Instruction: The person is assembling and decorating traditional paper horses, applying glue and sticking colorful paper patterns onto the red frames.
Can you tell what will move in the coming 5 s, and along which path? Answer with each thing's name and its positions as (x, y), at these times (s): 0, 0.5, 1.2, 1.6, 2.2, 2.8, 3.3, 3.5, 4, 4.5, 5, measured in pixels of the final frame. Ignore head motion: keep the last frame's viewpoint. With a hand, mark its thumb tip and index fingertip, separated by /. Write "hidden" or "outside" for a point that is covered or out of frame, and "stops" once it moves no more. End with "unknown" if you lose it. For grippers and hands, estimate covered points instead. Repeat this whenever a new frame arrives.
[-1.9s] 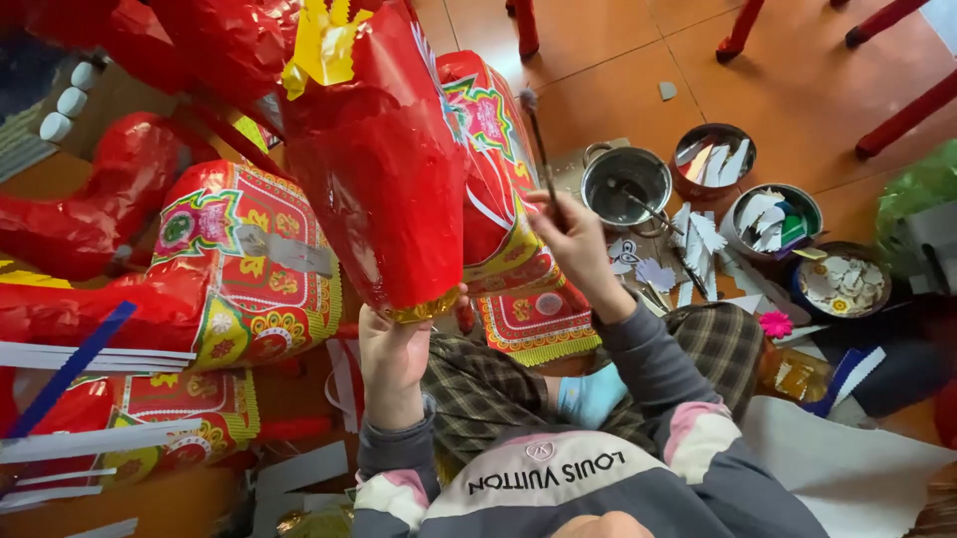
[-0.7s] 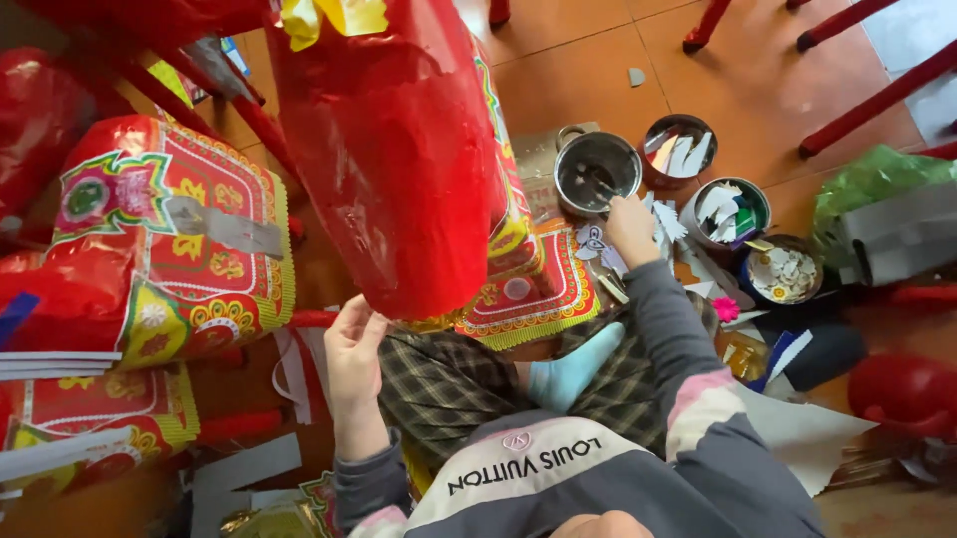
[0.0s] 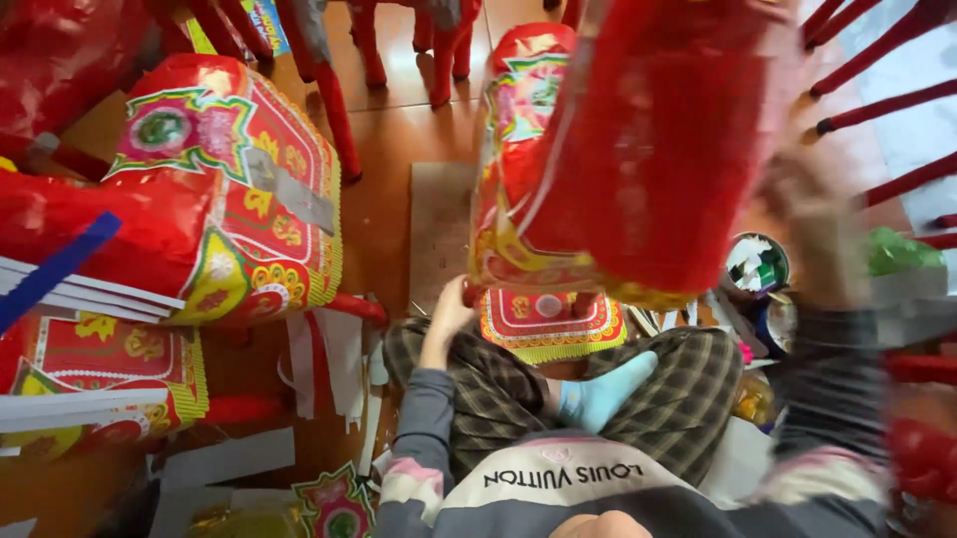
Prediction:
red paper horse with decorated saddle: (583, 179) (569, 188) (558, 193) (580, 183) (560, 180) (548, 175) (568, 192) (575, 196) (577, 191) (536, 188) (539, 195)
left hand: (487, 308)/(478, 280) (486, 303)/(486, 283) (483, 300)/(480, 280) (484, 307)/(471, 279) (494, 301)/(480, 290) (495, 320)/(486, 314) (577, 293)/(576, 297) (573, 294)/(569, 288) (506, 302)/(499, 300) (493, 293)/(479, 274) (488, 293)/(477, 280)
right hand: (769, 181)/(767, 185) (570, 132)/(571, 147) (578, 133)/(558, 168) (769, 174)/(774, 151) (564, 317)/(572, 306) (613, 284)/(609, 260) (577, 257)/(607, 211) (577, 256)/(600, 217) (590, 277)/(603, 253) (603, 271)/(602, 266) (603, 277)/(603, 276)

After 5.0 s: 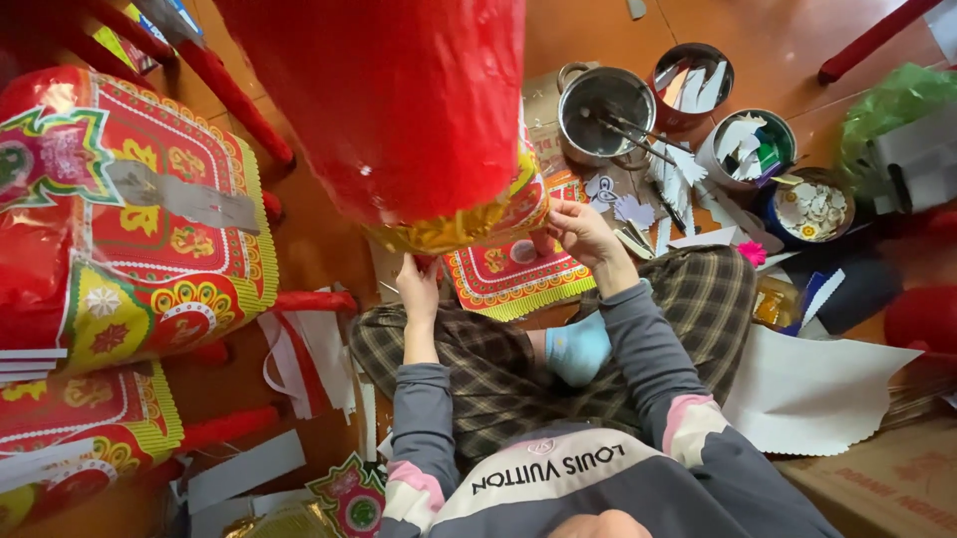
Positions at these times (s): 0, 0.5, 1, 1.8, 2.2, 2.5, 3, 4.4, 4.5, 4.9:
red paper horse with decorated saddle: (441, 134) (446, 123) (440, 121) (435, 130) (434, 112) (458, 87) stops
left hand: (436, 259)/(421, 248) (437, 257)/(414, 242) (433, 255)/(408, 238) (430, 255)/(403, 239) (434, 252)/(405, 237) (466, 275)/(456, 270) (584, 304)/(579, 309) (556, 282)/(551, 278) (556, 283)/(551, 276) (546, 280)/(544, 278)
right hand: (542, 213)/(545, 211) (530, 241)/(538, 200) (550, 210)/(552, 181) (529, 229)/(534, 204) (564, 227)/(562, 210) (662, 218)/(668, 221) (617, 201)/(626, 195) (626, 192)/(630, 194) (628, 191)/(632, 192) (605, 193)/(610, 190)

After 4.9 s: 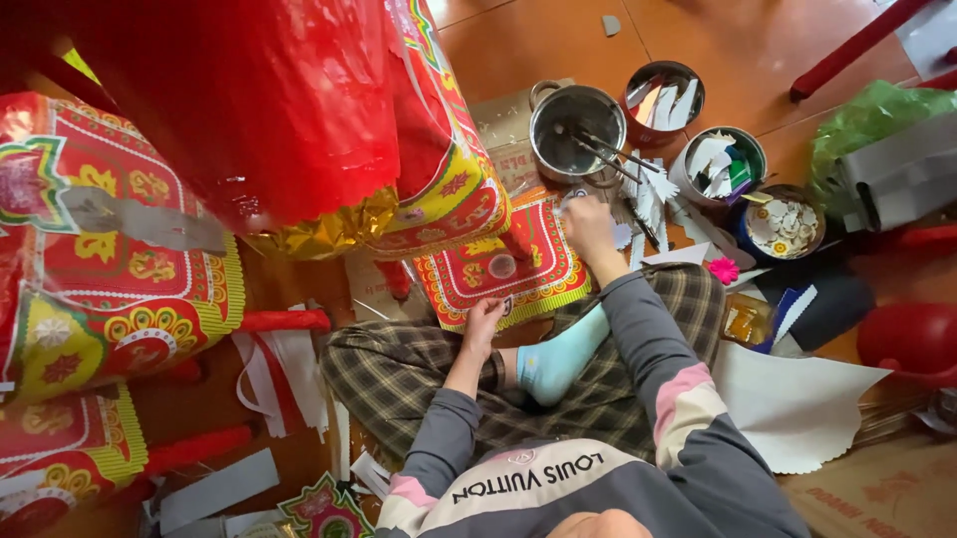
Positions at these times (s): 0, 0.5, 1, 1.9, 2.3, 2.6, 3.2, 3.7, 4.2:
paper eye cutout: (504, 306) (507, 305) (507, 305) (508, 306) (509, 306) (510, 305) (488, 307) (429, 321) (413, 309)
paper eye cutout: hidden hidden hidden hidden hidden hidden (640, 209) (640, 189) (635, 189)
left hand: (505, 303)/(504, 300) (505, 303)/(505, 300) (508, 304)/(507, 300) (508, 303)/(507, 300) (508, 303)/(507, 301) (510, 302)/(509, 300) (490, 305)/(488, 300) (429, 321)/(425, 313) (423, 307)/(419, 302)
right hand: (563, 217)/(568, 214) (603, 207)/(606, 202) (608, 209)/(606, 200) (602, 205)/(621, 192) (607, 205)/(607, 197) (604, 208)/(601, 203) (616, 220)/(635, 201) (636, 203)/(635, 200) (630, 209)/(633, 205)

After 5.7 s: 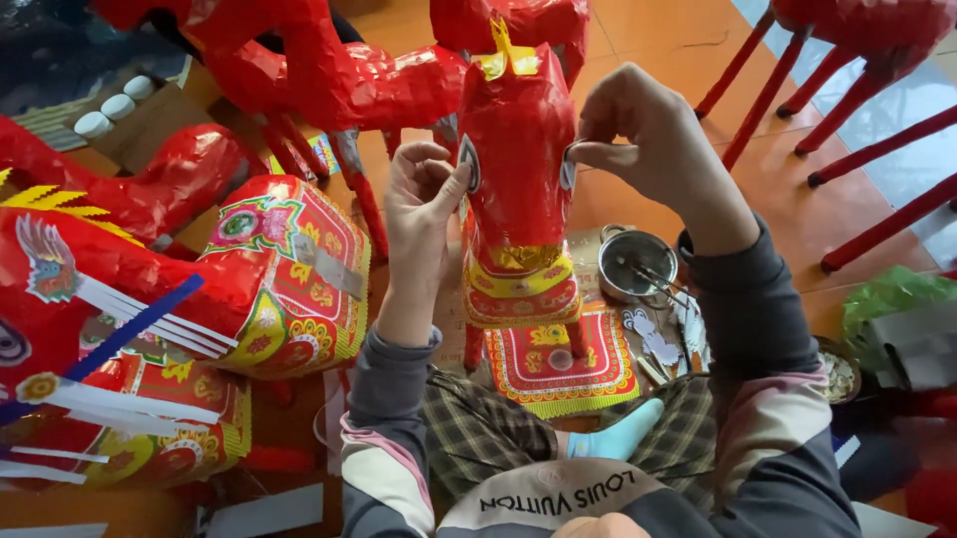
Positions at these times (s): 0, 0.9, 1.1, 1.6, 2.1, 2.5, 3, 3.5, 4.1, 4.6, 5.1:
blue scalloped paper strip: hidden hidden hidden hidden hidden hidden (846, 455) (832, 453) (841, 354) (601, 331) (588, 324)
left hand: (463, 169)/(445, 159) (470, 169)/(469, 138) (471, 169)/(466, 136) (465, 218)/(481, 159) (405, 261)/(403, 231) (534, 378)/(531, 371) (556, 397)/(555, 398) (556, 401)/(554, 400) (597, 387)/(599, 383) (576, 339)/(584, 331) (515, 360)/(521, 360)
right hand: (568, 154)/(591, 125) (560, 165)/(570, 129) (559, 164)/(569, 129) (569, 159)/(575, 129) (669, 225)/(666, 221) (617, 373)/(618, 370) (808, 415)/(807, 416) (828, 458)/(839, 462) (822, 370)/(835, 361) (636, 335)/(629, 327) (662, 296)/(657, 294)

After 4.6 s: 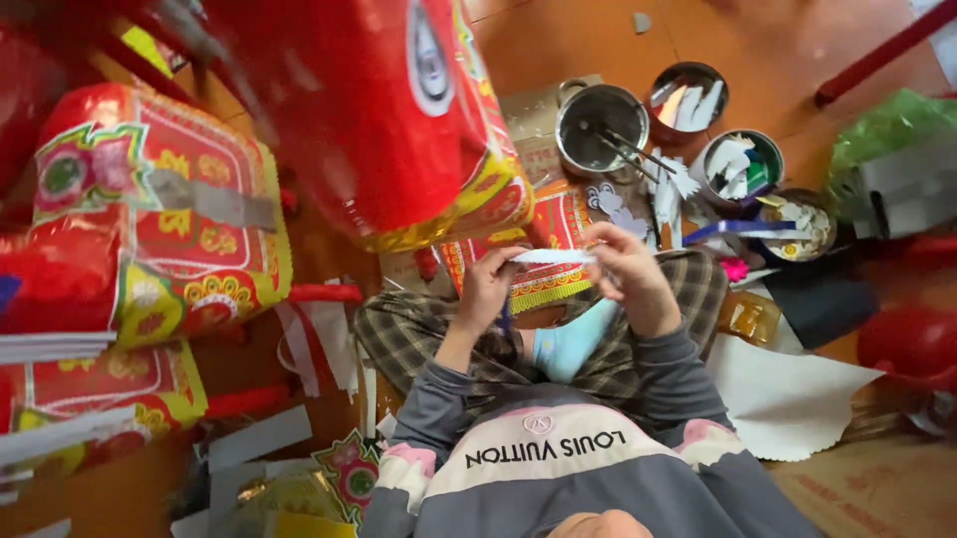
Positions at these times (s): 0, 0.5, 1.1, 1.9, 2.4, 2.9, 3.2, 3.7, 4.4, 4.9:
blue scalloped paper strip: (550, 257) (531, 259) (440, 244) (435, 183) (433, 162) (421, 188) stops
left hand: (525, 261)/(533, 252) (449, 310)/(457, 308) (55, 352)/(62, 333) (42, 236)/(92, 241) (284, 113)/(293, 122) (349, 85)/(349, 81) (357, 39)/(358, 33) (358, 72)/(363, 62) (332, 146)/(355, 114) (340, 156)/(349, 113)
right hand: (594, 251)/(586, 242) (625, 201)/(618, 199) (889, 101)/(895, 128) (846, 92)/(848, 102) (577, 62)/(572, 67) (468, 56)/(462, 66) (448, 54)/(451, 69) (456, 51)/(462, 66) (505, 102)/(480, 63) (485, 137)/(453, 79)

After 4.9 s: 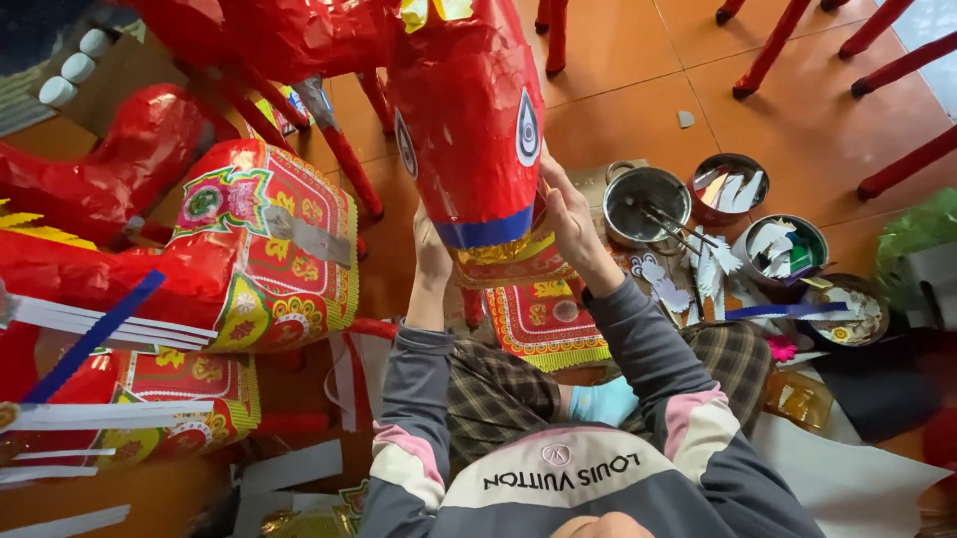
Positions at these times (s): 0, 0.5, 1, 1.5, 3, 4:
blue scalloped paper strip: (486, 232) (484, 221) (534, 128) stops
thin white paper strip: hidden hidden hidden hidden (366, 350) (387, 346)
left hand: (432, 198)/(443, 167) (424, 182)/(425, 145) (420, 174)/(444, 149) (359, 378)/(355, 374) (356, 333)/(346, 329) (437, 357)/(434, 352)
right hand: (550, 188)/(527, 146) (571, 177)/(538, 132) (575, 177)/(561, 156) (600, 309)/(599, 307) (574, 332)/(575, 327) (492, 365)/(482, 343)

